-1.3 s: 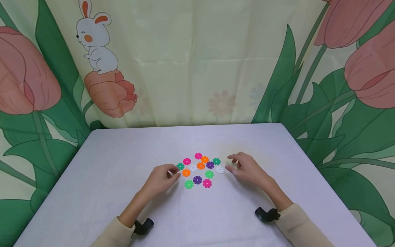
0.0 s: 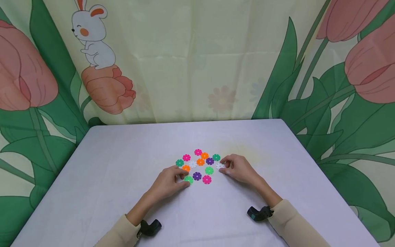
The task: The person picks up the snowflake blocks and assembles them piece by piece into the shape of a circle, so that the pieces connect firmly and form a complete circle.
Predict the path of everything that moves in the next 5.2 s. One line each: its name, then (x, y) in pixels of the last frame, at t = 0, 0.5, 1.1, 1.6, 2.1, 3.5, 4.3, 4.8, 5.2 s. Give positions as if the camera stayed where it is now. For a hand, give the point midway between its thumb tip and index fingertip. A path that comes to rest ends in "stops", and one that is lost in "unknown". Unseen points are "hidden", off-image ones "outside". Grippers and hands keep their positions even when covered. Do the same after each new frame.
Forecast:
light green snowflake block: (189, 180) (189, 180) (187, 179) (186, 177) (186, 176) (190, 171) (195, 174) stops
white snowflake block: (220, 165) (220, 165) (220, 165) (220, 166) (219, 167) (208, 171) (203, 176) stops
right hand: (222, 168) (222, 168) (222, 168) (224, 167) (225, 169) (214, 176) (208, 181) stops

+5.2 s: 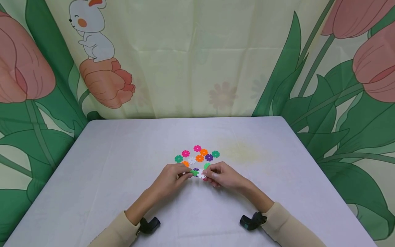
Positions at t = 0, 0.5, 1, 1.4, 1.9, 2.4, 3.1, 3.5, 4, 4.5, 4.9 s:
light green snowflake block: (194, 172) (194, 173) (193, 173) (194, 174) (193, 172) (193, 167) (190, 169) stops
white snowflake block: (201, 174) (201, 174) (201, 174) (200, 176) (198, 176) (197, 174) (195, 174) stops

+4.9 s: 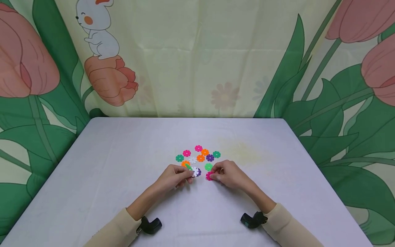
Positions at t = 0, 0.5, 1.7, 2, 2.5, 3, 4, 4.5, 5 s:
pink snowflake block: (210, 176) (209, 176) (201, 173) (201, 173) (201, 173) (200, 173) (200, 174) (200, 174) (199, 171)
right hand: (213, 178) (212, 179) (206, 177) (205, 177) (205, 177) (205, 178) (203, 179) (203, 179) (202, 175)

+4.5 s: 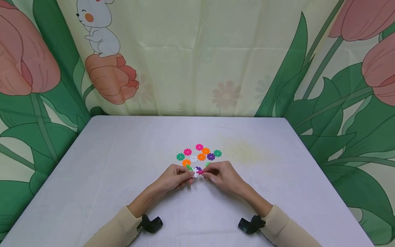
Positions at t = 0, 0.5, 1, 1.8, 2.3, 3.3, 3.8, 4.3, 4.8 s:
light green snowflake block: (207, 164) (207, 164) (207, 164) (212, 167) (211, 168) (207, 172) stops
right hand: (204, 177) (203, 174) (210, 168) (214, 169) (213, 172) (210, 177) stops

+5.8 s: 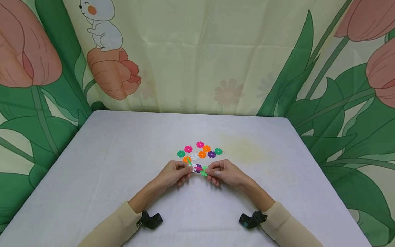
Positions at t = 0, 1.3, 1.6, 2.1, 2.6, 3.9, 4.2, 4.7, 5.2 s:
light green snowflake block: (189, 162) (193, 154) (192, 154) (190, 151) stops
white snowflake block: (193, 167) (192, 160) (191, 160) (189, 158) stops
pink snowflake block: (199, 169) (196, 165) (195, 165) (193, 162) stops
light green snowflake block: (204, 171) (200, 171) (199, 171) (198, 168) stops
purple snowflake block: (198, 167) (198, 167) (198, 167) (198, 167) (198, 167) (205, 173) (204, 170) stops
right hand: (208, 175) (204, 177) (203, 178) (204, 170) (199, 169) (209, 177) stops

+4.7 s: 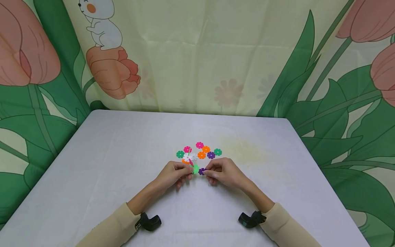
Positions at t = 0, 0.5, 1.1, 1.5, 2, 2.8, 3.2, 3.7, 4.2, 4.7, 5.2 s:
right hand: (206, 176) (206, 176) (206, 176) (205, 175) (205, 175) (203, 175) (203, 175) (202, 175) (212, 166) (219, 151) (218, 153)

